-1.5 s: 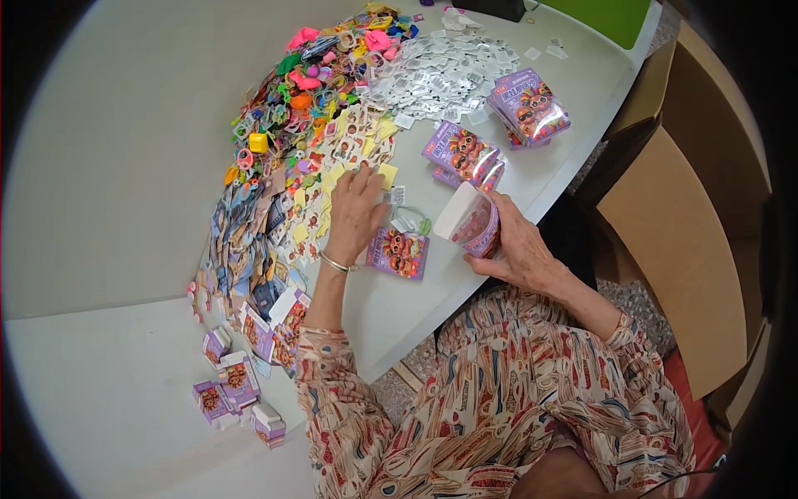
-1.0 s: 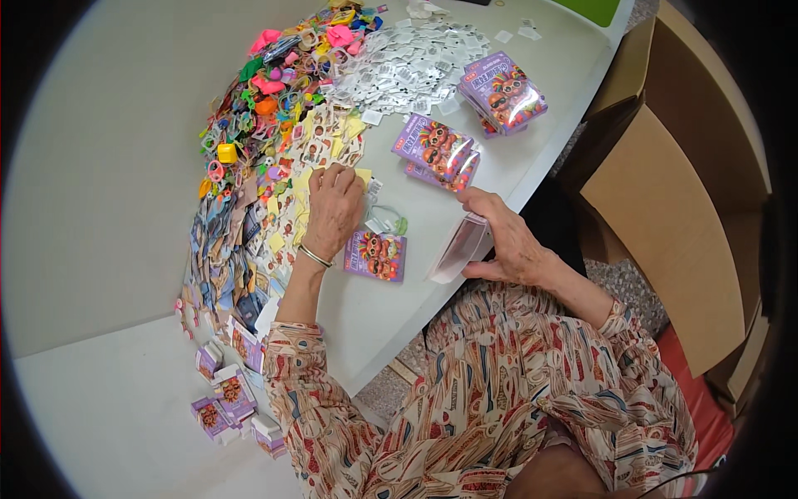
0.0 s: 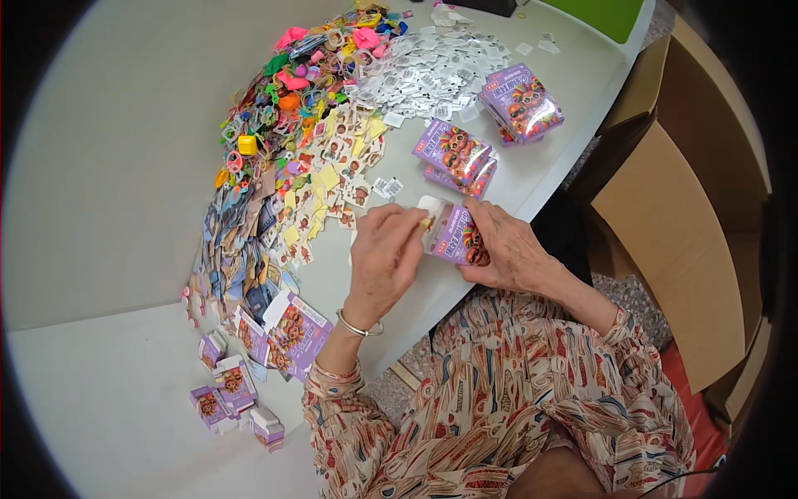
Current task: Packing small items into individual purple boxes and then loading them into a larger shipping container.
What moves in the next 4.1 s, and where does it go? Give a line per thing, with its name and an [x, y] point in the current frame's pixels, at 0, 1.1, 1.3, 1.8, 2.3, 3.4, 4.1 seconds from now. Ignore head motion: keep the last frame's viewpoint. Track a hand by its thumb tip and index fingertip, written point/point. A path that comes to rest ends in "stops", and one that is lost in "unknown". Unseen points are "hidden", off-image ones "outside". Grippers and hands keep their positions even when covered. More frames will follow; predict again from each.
purple toy box: [456, 235] [475, 218] [470, 220] [471, 230] [482, 217] [467, 236] [464, 230]
clear green ring toy with tag: hidden [385, 195] [404, 198] [441, 195] [472, 194] [447, 206] hidden
left hand: [415, 231]/[419, 212] [381, 199]/[378, 189] [388, 190]/[383, 176] [445, 217]/[450, 201] [404, 261]/[393, 245] [454, 229]/[455, 220] [441, 222]/[440, 210]
right hand: [470, 265]/[470, 198] [484, 248]/[494, 189] [482, 250]/[490, 190] [476, 261]/[480, 196] [481, 251]/[496, 183] [472, 262]/[476, 199] [469, 258]/[476, 194]

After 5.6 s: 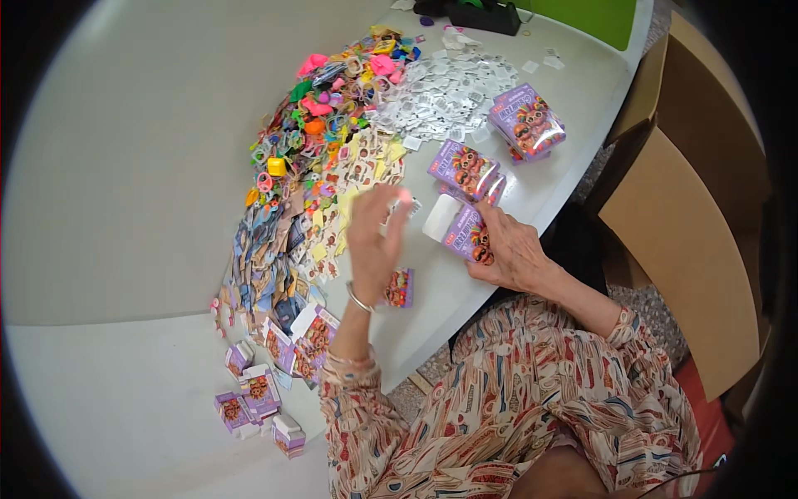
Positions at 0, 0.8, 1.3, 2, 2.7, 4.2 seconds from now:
purple toy box: [466, 233] [472, 243] [472, 242] [474, 249] [476, 253] [472, 157]
small pink toy: [405, 196] [446, 229] hidden hidden hidden hidden
left hand: [402, 202]/[397, 189] [445, 243]/[433, 219] [449, 248]/[445, 234] [450, 243]/[461, 230] [461, 248]/[462, 237] [398, 250]/[376, 226]
right hand: [478, 260]/[484, 200] [475, 269]/[483, 208] [474, 272]/[483, 202] [479, 274]/[475, 217] [479, 277]/[480, 214] [489, 256]/[496, 213]

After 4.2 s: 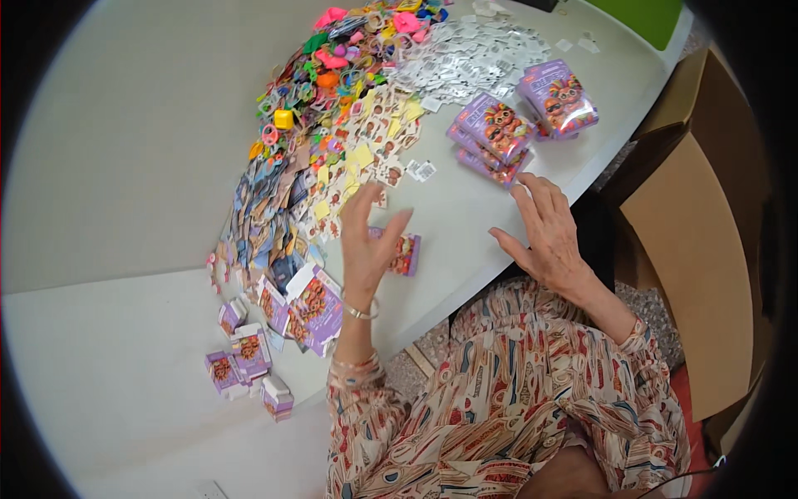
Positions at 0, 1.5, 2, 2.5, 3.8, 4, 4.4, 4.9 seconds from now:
purple toy box: [399, 253] [496, 251] [480, 229] [456, 231] [447, 227] [446, 227] [452, 223] [450, 217]
small barcode label: [421, 170] hidden [387, 185] [429, 211] hidden hidden hidden hidden
left hand: [403, 217]/[380, 188] [421, 170]/[417, 168] [383, 182]/[385, 184] [428, 213]/[428, 202] [405, 195]/[407, 185] [330, 155]/[333, 154] [384, 90]/[383, 92] [350, 77]/[343, 80]
right hand: [501, 232]/[515, 187] [484, 266]/[500, 208] [477, 258]/[492, 197] [471, 252]/[478, 197] [466, 248]/[470, 196] [460, 247]/[467, 194] stops

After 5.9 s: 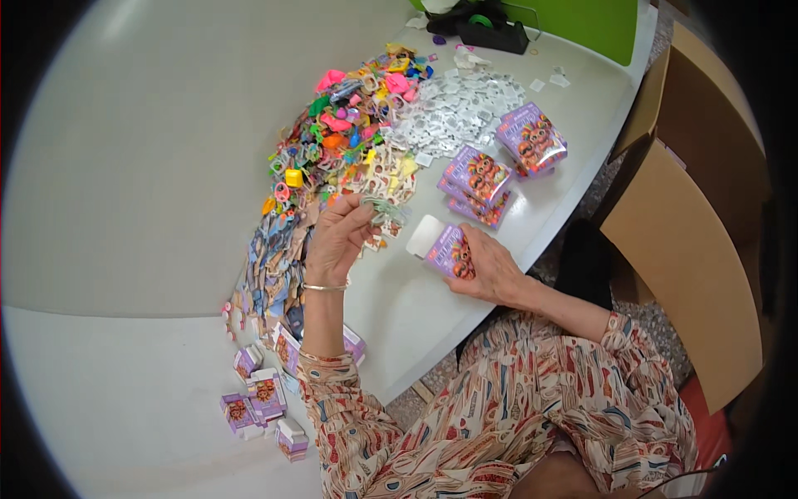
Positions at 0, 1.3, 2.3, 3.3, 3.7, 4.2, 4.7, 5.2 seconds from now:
purple toy box: [450, 252] [464, 249] [461, 261] [467, 276] [471, 277] [471, 279] [472, 278] [466, 196]
clear green ring toy with tag: [388, 213] [429, 258] hidden hidden hidden hidden hidden hidden
left hand: [365, 204]/[369, 195] [430, 264]/[422, 243] [454, 269]/[445, 252] [450, 276]/[450, 260] [457, 290]/[455, 263] [450, 289]/[450, 269] [457, 286]/[455, 267] [431, 190]/[435, 181]
right hand: [452, 280]/[463, 228] [459, 281]/[475, 210] [466, 285]/[462, 229] [470, 298]/[465, 242] [468, 298]/[465, 242] [473, 300]/[468, 246] [472, 298]/[464, 249] [502, 202]/[542, 142]

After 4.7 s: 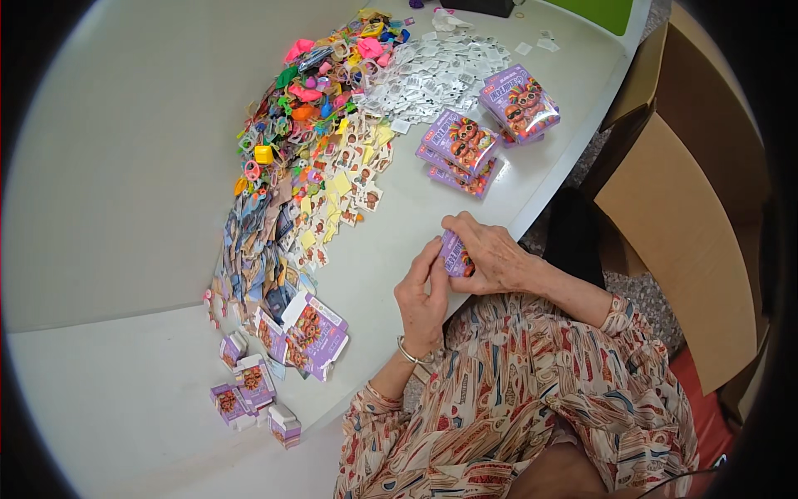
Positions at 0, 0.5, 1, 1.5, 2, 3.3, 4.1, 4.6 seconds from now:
purple toy box: [461, 140] [461, 140] hidden hidden hidden hidden [450, 156] [452, 169]
purple toy box: [456, 254] [447, 166] [463, 139] [455, 164] [453, 165] [431, 184] [463, 162] [462, 160]
short stack of purple boxes: [459, 172] [459, 172] [459, 172] [459, 172] [459, 172] [406, 175] [441, 166] [443, 189]
stack of purple boxes: [520, 104] [520, 104] [512, 106] [491, 122] [491, 125] [479, 132] [513, 126] [536, 118]
left hand: [440, 263]/[437, 243] [408, 161]/[411, 150] [425, 129]/[427, 125] [419, 153]/[424, 148] [415, 183]/[407, 181] [445, 185]/[374, 161] [479, 173]/[414, 142] [433, 142]/[428, 127]
right hand: [457, 276]/[446, 223] [489, 173]/[533, 106] [503, 105]/[539, 94] [481, 124]/[508, 101] [483, 127]/[507, 106] [469, 147]/[491, 101] [482, 132]/[498, 109] [459, 201]/[485, 145]

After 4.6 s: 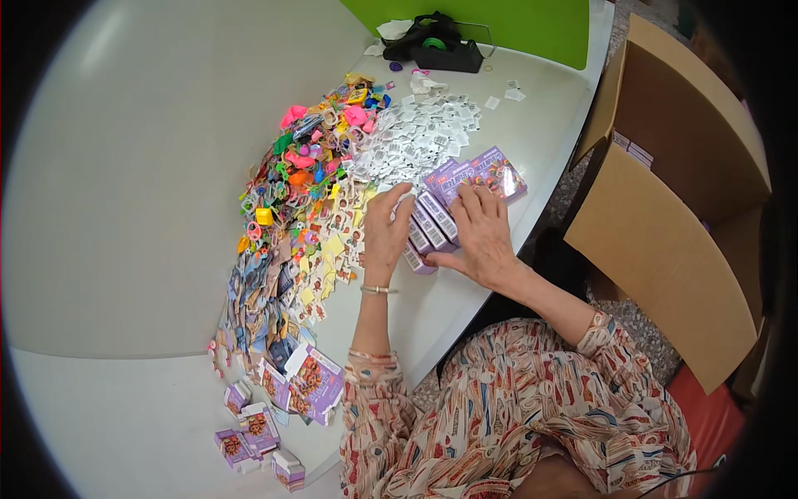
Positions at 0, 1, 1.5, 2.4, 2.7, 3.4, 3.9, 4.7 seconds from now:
purple toy box: [439, 216] [446, 218] [446, 211] [445, 223] [446, 229] [448, 236] [452, 240] [453, 245]
short stack of purple boxes: [415, 246] [399, 224] stops
left hand: [412, 202]/[408, 188] [441, 204]/[416, 191] [425, 215]/[425, 201] [417, 244]/[418, 222] [418, 248]/[418, 228] [423, 255]/[420, 235] [427, 261]/[426, 242] [433, 254]/[431, 248]
right hand: [438, 253]/[456, 201] [462, 243]/[455, 210] [446, 227]/[450, 201] [440, 261]/[444, 191] [439, 270]/[443, 201] [443, 273]/[442, 208] [446, 274]/[445, 213] [451, 273]/[448, 219]

